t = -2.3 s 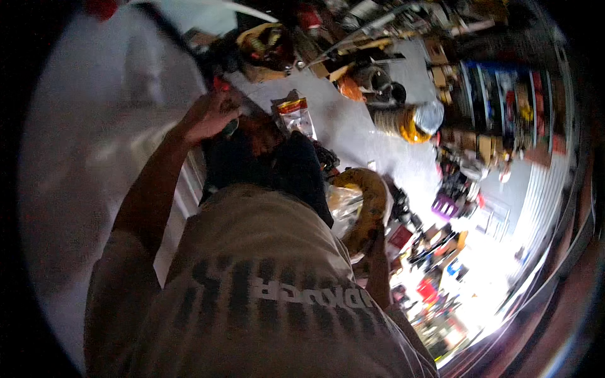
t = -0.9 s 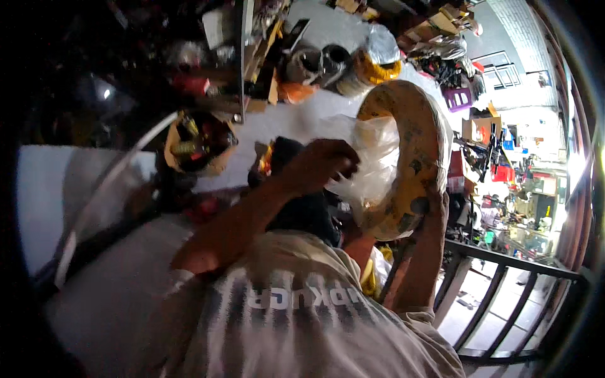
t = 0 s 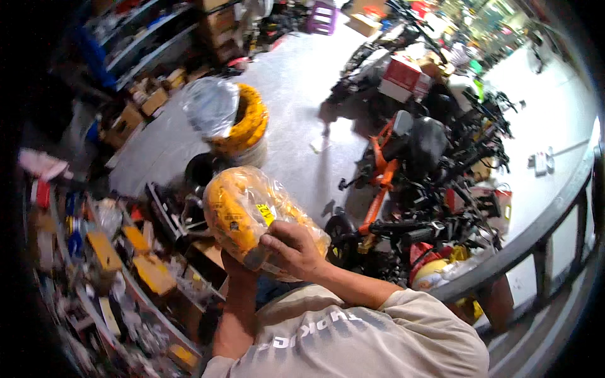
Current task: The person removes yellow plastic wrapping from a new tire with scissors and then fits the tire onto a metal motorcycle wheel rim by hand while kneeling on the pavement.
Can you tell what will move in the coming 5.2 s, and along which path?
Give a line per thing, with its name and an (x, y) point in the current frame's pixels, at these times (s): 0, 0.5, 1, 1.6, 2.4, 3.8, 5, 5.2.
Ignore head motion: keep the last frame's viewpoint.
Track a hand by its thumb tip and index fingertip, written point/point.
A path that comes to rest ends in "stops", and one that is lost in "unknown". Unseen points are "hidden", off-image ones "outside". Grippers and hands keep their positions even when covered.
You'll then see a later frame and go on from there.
tire in yellow wrapping: (257, 222) (301, 106) (345, 52) (368, 66) (352, 34) outside outside outside
clear plastic bag: (265, 213) (294, 100) (353, 55) (368, 63) (346, 30) (342, 64) outside (368, 4)
left hand: (220, 240)/(239, 221) (294, 103)/(324, 106) (375, 71)/(374, 67) (388, 56)/(393, 65) (354, 26)/(358, 35) outside outside outside
right hand: (264, 241)/(269, 245) (357, 95)/(359, 99) (373, 74)/(389, 52) (402, 66)/(400, 67) (365, 34)/(362, 36) (361, 67)/(363, 72) outside (371, 1)/(378, 4)

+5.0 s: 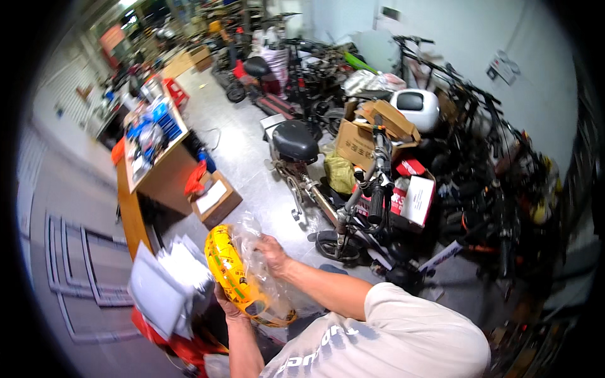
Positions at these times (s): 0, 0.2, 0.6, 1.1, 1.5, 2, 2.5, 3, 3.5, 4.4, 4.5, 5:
tire in yellow wrapping: (241, 276) (238, 223) (237, 203) (224, 176) (211, 178) (208, 174) (209, 148) (218, 115) (227, 86) (224, 75) (226, 73) (238, 56)
clear plastic bag: (257, 265) (264, 233) (259, 213) (286, 168) (291, 157) (254, 120) (240, 166) (228, 107) (236, 82) (229, 54) (227, 54) (251, 44)
left hand: (213, 283)/(228, 264) (210, 230)/(230, 215) (207, 181)/(227, 175) (184, 159)/(211, 155) (171, 163)/(190, 153) (180, 158)/(203, 150) (194, 136)/(215, 134) (202, 99)/(220, 102) (215, 77)/(230, 78) (215, 61)/(228, 62) (218, 60)/(231, 63) (233, 46)/(243, 50)
right hand: (251, 245)/(247, 240) (248, 221)/(254, 205) (248, 214)/(252, 196) (298, 170)/(311, 165) (327, 142)/(356, 142) (267, 123)/(270, 126) (242, 170)/(243, 170) (243, 100)/(246, 99) (242, 81)/(246, 80) (225, 60)/(238, 54) (225, 58)/(235, 54) (251, 50)/(255, 45)

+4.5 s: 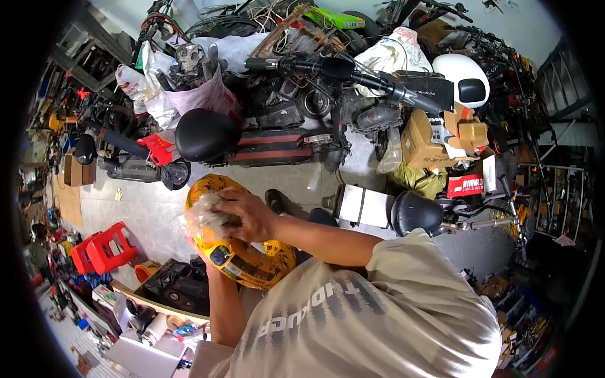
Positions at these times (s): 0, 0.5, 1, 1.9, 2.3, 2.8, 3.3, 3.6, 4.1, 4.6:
tire in yellow wrapping: (238, 236) (207, 187) (216, 176) (212, 206) (215, 197) (218, 179) (175, 210) (118, 230) (60, 238) (58, 239)
clear plastic bag: (205, 220) (229, 151) (400, 67) hidden hidden hidden hidden hidden hidden hidden
white woven sack: (392, 60) (392, 60) (392, 60) (391, 45) (403, 59) (393, 56) (346, 27) (346, 27) hidden hidden
left hand: (186, 233)/(205, 205) (165, 178)/(192, 161) (174, 181)/(193, 168) (161, 203)/(175, 204) (162, 194)/(177, 194) (177, 178)/(194, 178) (154, 218)/(170, 214) (113, 236)/(123, 223) (56, 248)/(57, 229) (53, 215)/(56, 215)
right hand: (225, 239)/(213, 200) (254, 166)/(251, 147) (405, 62)/(401, 63) (413, 53)/(414, 51) (426, 54)/(432, 54) (415, 66)/(415, 65) outside (247, 62)/(259, 65) (194, 154)/(198, 158) (101, 149)/(104, 149)

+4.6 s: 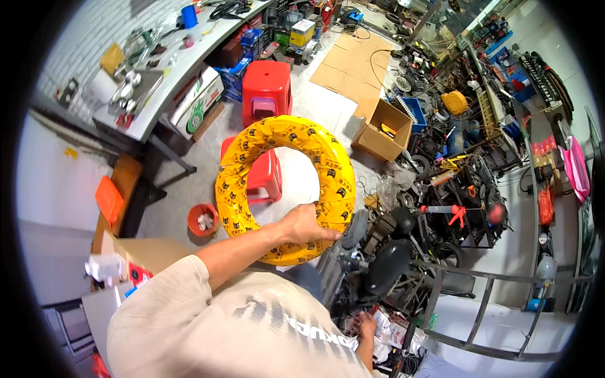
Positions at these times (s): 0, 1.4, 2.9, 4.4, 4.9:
tire in yellow wrapping: (285, 189) (340, 17) (403, 25) (414, 23) (413, 13)
black-handled scissors: hidden hidden (457, 75) (443, 35) (449, 11)
left hand: (337, 236)/(334, 223) (335, 5)/(340, 12) (406, 18)/(401, 21) (417, 20)/(412, 25) (417, 15)/(414, 16)
right hand: (361, 312)/(358, 313) (389, 111)/(385, 115) (455, 74)/(456, 77) (442, 33)/(442, 36) (449, 10)/(449, 11)

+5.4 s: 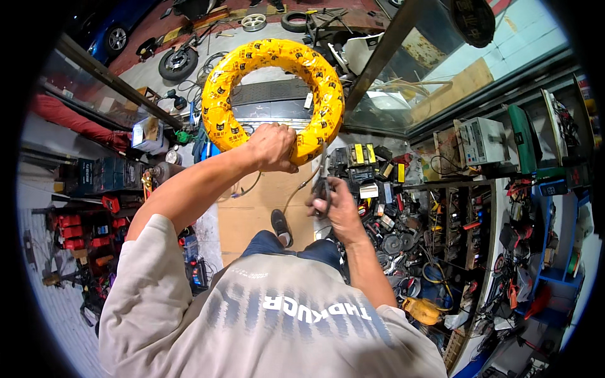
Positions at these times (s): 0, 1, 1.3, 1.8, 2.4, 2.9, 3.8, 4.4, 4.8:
tire in yellow wrapping: (273, 102) (234, 90) (242, 82) (255, 65) (244, 80) (248, 127) (251, 170) (254, 175) (259, 181)
black-handled scissors: (321, 184) (269, 168) (268, 164) (282, 153) (318, 135) (290, 199) (315, 192) (300, 217) (332, 192)
left hand: (294, 170)/(285, 139) (250, 154)/(246, 137) (247, 149)/(245, 136) (249, 142)/(246, 129) (246, 163)/(244, 132) (265, 194)/(256, 165) (268, 232)/(260, 206) (274, 235)/(265, 210) (269, 242)/(263, 213)
right hand: (315, 201)/(322, 182) (277, 145)/(268, 166) (279, 141)/(262, 153) (292, 129)/(275, 148) (320, 122)/(303, 147) (295, 179)/(279, 203) (310, 178)/(307, 202) (300, 195)/(293, 216) (330, 176)/(323, 194)

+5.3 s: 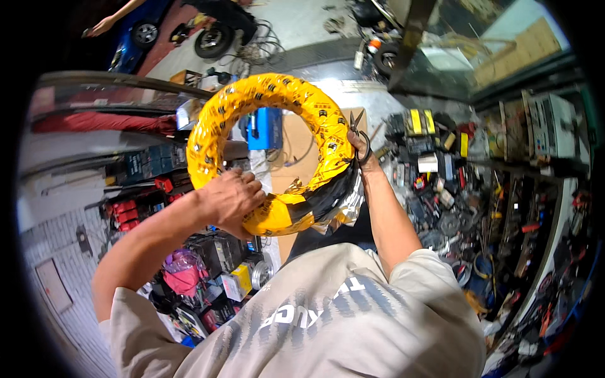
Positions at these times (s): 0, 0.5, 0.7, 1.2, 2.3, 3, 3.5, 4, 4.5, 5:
tire in yellow wrapping: (271, 154) (137, 65) (130, 38) outside hidden hidden hidden (103, 208) (252, 239) (266, 230)
black-handled scissors: (359, 140) (325, 50) outside (209, 162) (142, 113) hidden hidden (198, 132) (301, 211) (292, 186)
left hand: (248, 234)/(253, 197) (113, 211)/(122, 168) (114, 167)/(121, 128) (118, 132)/(122, 96) (103, 193)/(99, 133) (102, 252)/(79, 185) (110, 280)/(79, 208) (115, 263)/(88, 176) (237, 220)/(247, 197) (264, 163)/(270, 176)
right hand: (351, 132)/(335, 131) (300, 21)/(273, 14) outside (243, 315)/(227, 152) (84, 248)/(167, 46) unknown

